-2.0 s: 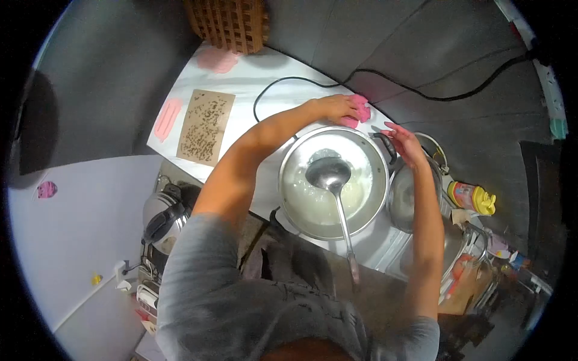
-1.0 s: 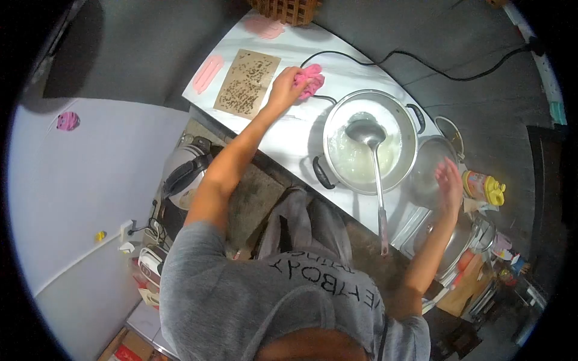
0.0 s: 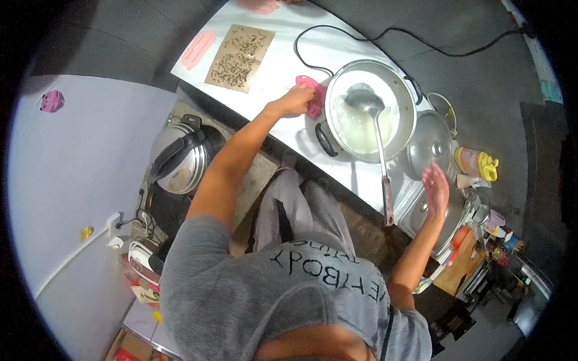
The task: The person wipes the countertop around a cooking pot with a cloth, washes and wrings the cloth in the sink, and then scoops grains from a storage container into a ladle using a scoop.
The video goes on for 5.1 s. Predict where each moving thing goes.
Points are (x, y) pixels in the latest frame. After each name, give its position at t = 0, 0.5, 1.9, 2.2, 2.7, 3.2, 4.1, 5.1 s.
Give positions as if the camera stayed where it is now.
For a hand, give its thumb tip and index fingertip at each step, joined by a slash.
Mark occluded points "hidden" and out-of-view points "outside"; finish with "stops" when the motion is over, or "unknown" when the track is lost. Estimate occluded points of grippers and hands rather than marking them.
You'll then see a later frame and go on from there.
pink cleaning cloth: (312, 96) (325, 147) (383, 185) (423, 224) (442, 223) (448, 221) (454, 227) (450, 214)
chrome faucet lever handle: hidden hidden hidden (469, 200) (469, 200) (473, 203) (478, 209) (478, 209)
left hand: (305, 103)/(317, 100) (327, 158)/(329, 151) (368, 191)/(365, 182) (422, 233)/(423, 220) (444, 214)/(445, 214) (451, 219)/(450, 216) (456, 220)/(456, 218) (448, 208)/(451, 206)
right hand: (436, 171)/(432, 163) (426, 201)/(422, 193) (380, 190)/(390, 178) (429, 218)/(428, 213) (447, 227)/(444, 226) (465, 206)/(467, 202) (464, 222)/(462, 221) (452, 217)/(452, 214)

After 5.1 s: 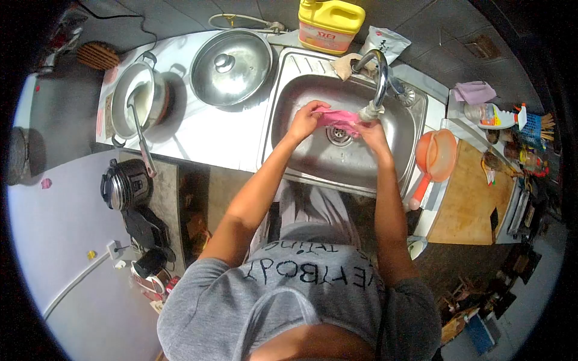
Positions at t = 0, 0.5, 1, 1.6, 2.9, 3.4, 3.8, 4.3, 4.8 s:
left hand: (322, 112)/(328, 108) (335, 109)/(339, 111) (323, 103)/(321, 94) (341, 110)/(351, 114) (330, 125)/(332, 124) (341, 116)/(349, 121) (345, 112)/(353, 115) (336, 112)/(346, 119) (354, 119)/(360, 122)
right hand: (351, 123)/(353, 119) (343, 118)/(346, 102) (346, 111)/(346, 109) (329, 119)/(334, 117) (341, 111)/(342, 112) (327, 124)/(333, 126) (340, 111)/(338, 117) (329, 123)/(332, 123) (346, 119)/(346, 123)

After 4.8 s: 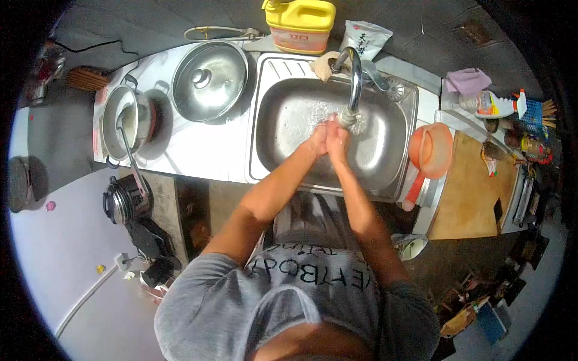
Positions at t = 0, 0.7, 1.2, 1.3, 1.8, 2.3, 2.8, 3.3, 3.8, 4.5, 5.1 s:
pink cleaning cloth: (332, 124) (327, 132) (321, 123) (331, 136) (326, 127) (322, 126) (319, 126) (315, 137) (315, 127) (328, 130) (322, 129)
left hand: (339, 121)/(346, 124) (329, 118)/(341, 120) (328, 113)/(338, 120) (329, 115)/(341, 118) (300, 112)/(309, 116) (287, 98)/(293, 106) (285, 110)/(291, 118) (327, 112)/(338, 124) (323, 117)/(334, 121) (327, 111)/(342, 119) (321, 117)/(332, 125)
right hand: (331, 121)/(333, 124) (304, 133)/(306, 127) (314, 121)/(316, 122) (331, 111)/(338, 116) (342, 123)/(346, 124) (332, 131)/(328, 125) (333, 119)/(330, 108) (294, 137)/(303, 137) (308, 122)/(313, 128) (320, 119)/(325, 121) (312, 130)/(318, 134)

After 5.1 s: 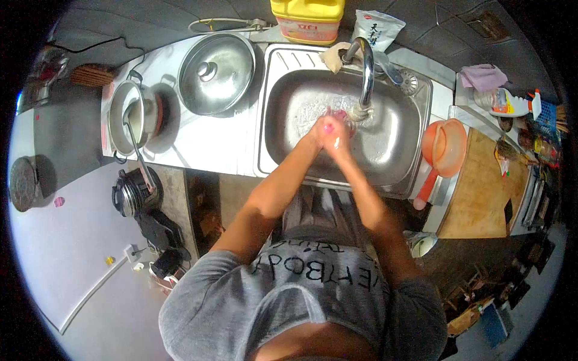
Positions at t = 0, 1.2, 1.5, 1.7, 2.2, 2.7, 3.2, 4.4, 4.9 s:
pink cleaning cloth: (332, 123) (346, 122) (330, 113) (334, 113) (339, 127) (342, 118) (345, 127) (343, 128) (358, 135)
left hand: (331, 110)/(343, 118) (350, 108)/(357, 107) (339, 112)/(346, 112) (336, 112)/(348, 117) (342, 124)/(344, 117) (354, 135)/(345, 135) (342, 138)/(333, 130) (335, 122)/(340, 117) (353, 119)/(355, 111)
right hand: (322, 123)/(328, 128) (335, 109)/(341, 107) (325, 112)/(332, 108) (327, 111)/(330, 110) (348, 109)/(339, 107) (342, 105)/(329, 97) (346, 106)/(344, 108) (358, 123)/(356, 116) (371, 126)/(364, 121)

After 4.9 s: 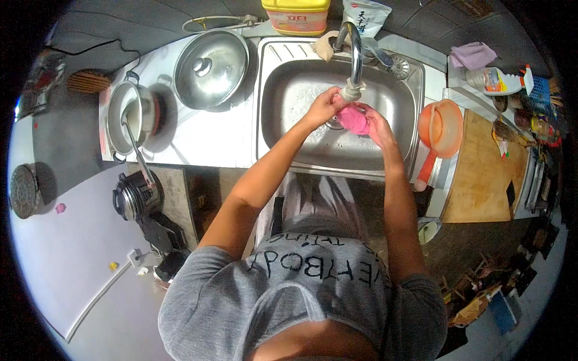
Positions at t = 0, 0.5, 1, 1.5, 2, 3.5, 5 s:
pink cleaning cloth: (353, 119) (340, 108) (321, 107) (331, 99) (334, 101) (324, 99) (355, 120)
left hand: (347, 103)/(349, 95) (325, 102)/(332, 98) (300, 87)/(300, 97) (329, 94)/(327, 97) (308, 101)/(309, 100) (333, 83)/(346, 88) (356, 113)/(372, 111)
right hand: (366, 110)/(358, 105) (356, 111)/(359, 104) (344, 106)/(343, 100) (322, 104)/(321, 90) (334, 97)/(335, 94) (312, 97)/(321, 100) (376, 103)/(363, 95)

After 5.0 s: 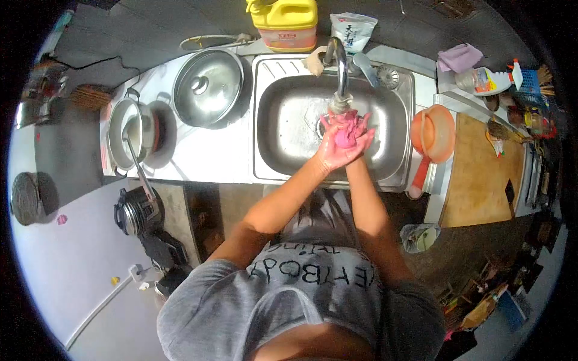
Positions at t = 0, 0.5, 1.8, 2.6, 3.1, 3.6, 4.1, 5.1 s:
pink cleaning cloth: (346, 132) (347, 126) (330, 142) (309, 139) (320, 144) (314, 164) (300, 162) (343, 142)
left hand: (347, 125)/(361, 122) (345, 142)/(345, 136) (324, 137)/(322, 135) (307, 146)/(298, 136) (311, 156)/(313, 144) (304, 172)/(306, 148) (295, 161)/(292, 155) (287, 159)/(287, 150)
right hand: (366, 114)/(353, 107) (342, 115)/(339, 112) (325, 150)/(333, 151) (313, 128)/(311, 133) (345, 135)/(345, 132) (316, 148)/(316, 143) (317, 159)/(322, 151) (362, 157)/(363, 153)

